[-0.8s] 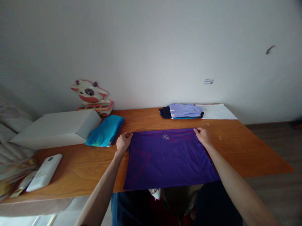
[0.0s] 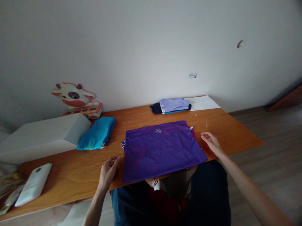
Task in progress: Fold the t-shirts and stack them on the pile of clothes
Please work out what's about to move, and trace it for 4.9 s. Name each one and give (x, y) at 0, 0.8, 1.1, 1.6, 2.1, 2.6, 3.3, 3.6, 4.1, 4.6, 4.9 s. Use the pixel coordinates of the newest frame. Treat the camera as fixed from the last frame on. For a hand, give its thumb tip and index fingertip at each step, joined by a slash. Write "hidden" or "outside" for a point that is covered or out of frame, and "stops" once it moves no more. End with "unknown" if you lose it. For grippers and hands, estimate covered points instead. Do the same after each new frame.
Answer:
purple t-shirt: (161, 149) (163, 151) (164, 153) (163, 153) (164, 154) (162, 147) (159, 140) stops
left hand: (120, 158)/(120, 159) (126, 183)/(125, 186) (127, 187)/(121, 193) (134, 193)/(133, 180) (127, 192)/(128, 186) (121, 165)/(121, 163) (128, 137)/(126, 138) (128, 138)/(127, 138) (126, 138)/(127, 137) stops
right hand: (202, 136)/(202, 135) (206, 159)/(206, 162) (208, 161)/(211, 163) (206, 166)/(204, 157) (208, 165)/(206, 162) (204, 143)/(203, 142) (185, 125)/(187, 125) (185, 126)/(186, 126) (186, 125)/(186, 125) stops

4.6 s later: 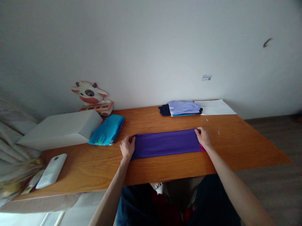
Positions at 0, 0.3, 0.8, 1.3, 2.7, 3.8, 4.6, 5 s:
left hand: (133, 137)/(133, 137) (134, 138)/(133, 136) (138, 139)/(139, 137) (140, 140)/(138, 136) (166, 142)/(165, 133) stops
right hand: (196, 129)/(196, 130) (196, 131)/(196, 129) (198, 132)/(196, 131) (195, 132)/(193, 132) (168, 142)/(167, 134) (168, 142)/(166, 133) unknown

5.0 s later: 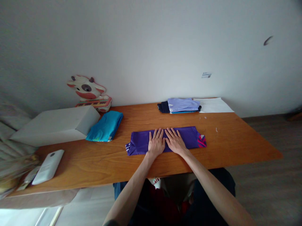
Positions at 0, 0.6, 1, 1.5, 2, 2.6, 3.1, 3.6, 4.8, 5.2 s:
purple t-shirt: (166, 141) (166, 141) (166, 141) (166, 141) (165, 141) (165, 141) (158, 148) (149, 156) (167, 151) (167, 150)
left hand: (164, 139)/(164, 130) (157, 137)/(155, 130) (138, 138)/(133, 132) (135, 140)/(132, 139) (135, 141)/(131, 139) (135, 142)/(134, 138) unknown
right hand: (167, 139)/(165, 131) (184, 134)/(185, 126) (184, 134)/(185, 126) (184, 135)/(185, 126) (184, 135)/(185, 126) (184, 135)/(185, 127) (183, 139)/(183, 130) (191, 142)/(188, 136) (200, 140)/(196, 138) (191, 151)/(193, 152)

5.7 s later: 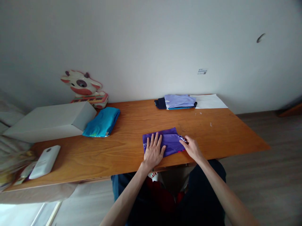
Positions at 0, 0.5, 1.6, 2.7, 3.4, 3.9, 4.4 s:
purple t-shirt: (163, 143) (161, 143) (161, 143) (173, 89) (177, 99) stops
turquoise t-shirt: (102, 122) (102, 122) (102, 122) (102, 122) (102, 122) (101, 121) (107, 132)
left hand: (165, 147)/(163, 136) (161, 146)/(160, 135) (151, 140)/(145, 132) (150, 115)/(150, 114) (151, 114)/(151, 114) (114, 122)/(106, 117) unknown
right hand: (180, 141)/(181, 141) (168, 141)/(165, 134) (172, 137)/(174, 136) (181, 82)/(181, 76) (176, 101)/(177, 96) (159, 160)/(156, 152) unknown

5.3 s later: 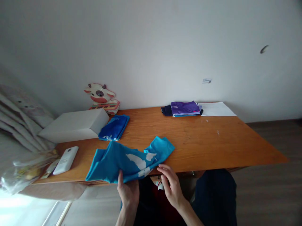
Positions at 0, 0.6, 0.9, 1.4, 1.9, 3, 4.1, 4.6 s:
turquoise t-shirt: (130, 161) (135, 163) (162, 145) (167, 143) (170, 139) (170, 141) (167, 158) (166, 157)
left hand: (124, 170)/(128, 163) (113, 177)/(113, 173) (130, 159)/(132, 159) (143, 133)/(142, 133) (137, 152)/(137, 152) (132, 145)/(130, 146) (125, 150)/(123, 147) (157, 135)/(154, 127)
right hand: (164, 178)/(160, 169) (166, 147)/(165, 137) (190, 139)/(185, 130) (193, 133)/(190, 132) (210, 144)/(210, 145) (211, 141)/(209, 140) (210, 143)/(210, 138) (173, 138)/(174, 128)

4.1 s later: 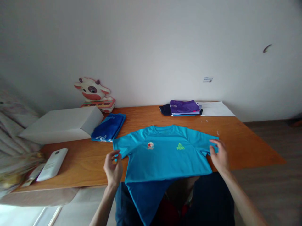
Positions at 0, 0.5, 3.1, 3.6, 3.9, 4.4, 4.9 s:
turquoise t-shirt: (166, 160) (165, 159) (167, 178) (164, 181) (165, 179) (166, 176) (167, 176)
left hand: (121, 154)/(119, 150) (156, 136)/(152, 128) (125, 221)/(130, 213) unknown
right hand: (211, 146)/(212, 140) (172, 139)/(174, 129) outside/(236, 222) outside (226, 217)/(234, 222) (210, 141)/(215, 138) unknown

